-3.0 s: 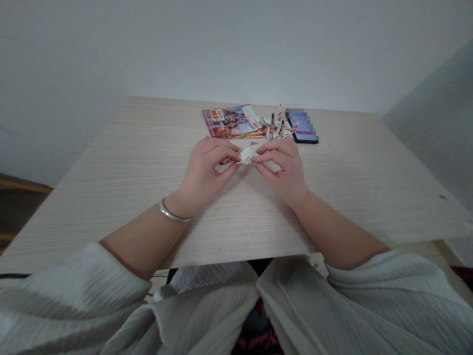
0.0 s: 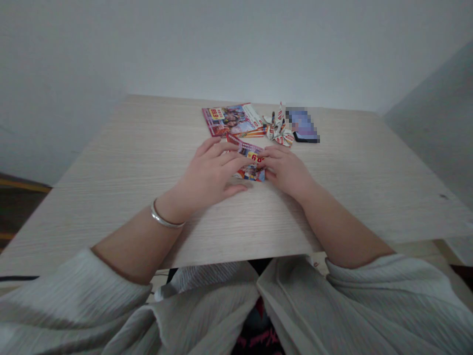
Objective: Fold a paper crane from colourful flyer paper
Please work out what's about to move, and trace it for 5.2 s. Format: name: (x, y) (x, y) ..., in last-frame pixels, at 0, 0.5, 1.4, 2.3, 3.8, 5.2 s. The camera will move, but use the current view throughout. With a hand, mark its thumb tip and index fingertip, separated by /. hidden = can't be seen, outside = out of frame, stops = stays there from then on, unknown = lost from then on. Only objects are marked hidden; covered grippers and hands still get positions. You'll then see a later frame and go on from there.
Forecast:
left hand: (246, 184)/(251, 165) (232, 183)/(238, 186) (239, 191)/(251, 185) (240, 169)/(236, 169) (241, 175)/(245, 172) (243, 175)/(244, 174)
right hand: (264, 170)/(255, 170) (259, 176)/(255, 178) (254, 165)/(253, 156) (266, 158)/(265, 144) (251, 181)/(245, 178) (248, 186)/(248, 177)

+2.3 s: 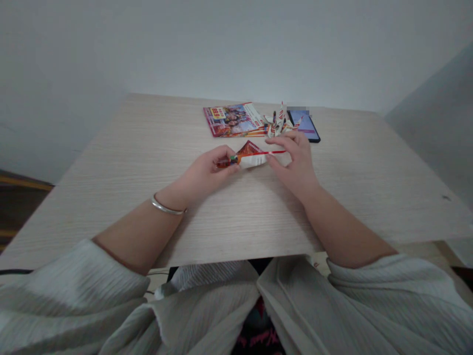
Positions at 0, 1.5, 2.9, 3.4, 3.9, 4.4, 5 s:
partly folded colourful flyer paper: (252, 156) (246, 166) (248, 168) (236, 165) (245, 154) stops
left hand: (240, 165)/(236, 165) (241, 171)/(245, 169) (243, 171)/(244, 170) (239, 160)/(234, 127) (250, 188)/(236, 134) (250, 175)/(238, 134) (252, 173)/(236, 140)
right hand: (266, 155)/(265, 141) (251, 178)/(245, 175) (248, 183)/(247, 174) (252, 177)/(241, 171) (258, 165)/(248, 161) (255, 165)/(250, 164) (256, 164)/(251, 166)

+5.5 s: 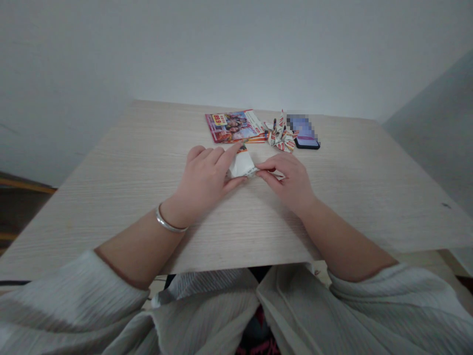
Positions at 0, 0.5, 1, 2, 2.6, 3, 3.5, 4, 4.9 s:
left hand: (251, 179)/(240, 144) (255, 189)/(243, 139) (249, 180)/(254, 158) (239, 169)/(249, 154) (240, 174)/(252, 167) (245, 167)/(244, 165) (243, 170)/(246, 171) (246, 176)/(244, 179) (243, 169)/(243, 174)
right hand: (257, 171)/(255, 172) (254, 175)/(252, 179) (252, 174)/(250, 177) (260, 167)/(263, 166) (260, 168)/(259, 169) (259, 168)/(258, 172) (259, 169)/(259, 174) (256, 172)/(256, 176) (255, 176)/(254, 181)

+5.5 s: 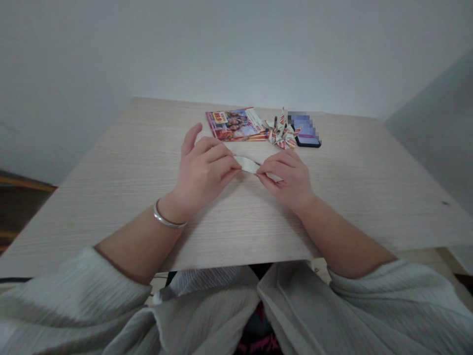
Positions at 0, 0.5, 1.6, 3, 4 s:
partly folded colourful flyer paper: (249, 166) (251, 166) (247, 154) (247, 167) (249, 166)
left hand: (240, 165)/(237, 172) (245, 170)/(241, 174) (233, 158)/(225, 157) (235, 190)/(244, 176) (242, 187)/(246, 181)
right hand: (258, 171)/(258, 177) (256, 173)/(255, 178) (260, 167)/(269, 142) (265, 180)/(261, 184) (256, 165)/(263, 156)

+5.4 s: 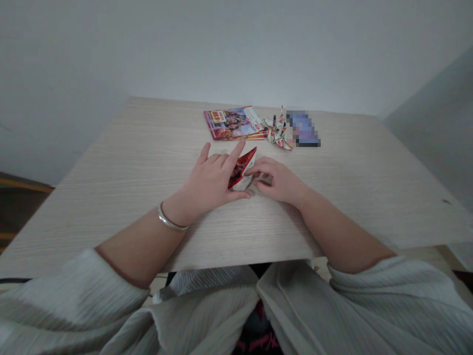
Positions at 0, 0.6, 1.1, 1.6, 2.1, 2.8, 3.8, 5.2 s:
left hand: (254, 197)/(243, 140) (237, 193)/(248, 147) (242, 179)/(244, 139) (248, 181)/(245, 131) (248, 180)/(238, 133) (243, 167)/(239, 164) (259, 198)/(252, 148) (253, 188)/(248, 168)
right hand: (254, 183)/(244, 178) (255, 178)/(248, 171) (254, 175)/(255, 172) (251, 176)/(248, 173) (252, 175)/(247, 174) (259, 168)/(250, 163) (259, 167)/(255, 169) (255, 171)/(252, 173)

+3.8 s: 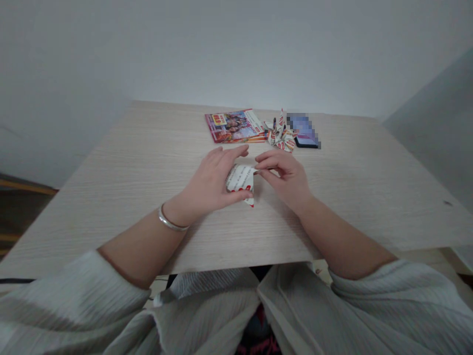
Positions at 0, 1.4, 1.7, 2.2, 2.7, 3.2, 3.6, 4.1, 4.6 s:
partly folded colourful flyer paper: (243, 179) (246, 179) (248, 177) (248, 170) (248, 174) (249, 172) (245, 167) (247, 168) (235, 158)
left hand: (258, 201)/(251, 151) (252, 190)/(248, 171) (250, 184)/(245, 171) (248, 178)/(251, 160) (246, 179)/(251, 167) (247, 176)/(252, 168) (241, 168)/(245, 162) (242, 166)/(242, 165) (220, 146)/(225, 140)
right hand: (258, 169)/(254, 171) (254, 174)/(251, 175) (248, 181)/(247, 172) (251, 175)/(251, 173) (250, 173)/(250, 177) (251, 174)/(253, 175) (252, 171)/(254, 160) (250, 173)/(246, 169) (251, 171)/(256, 150)

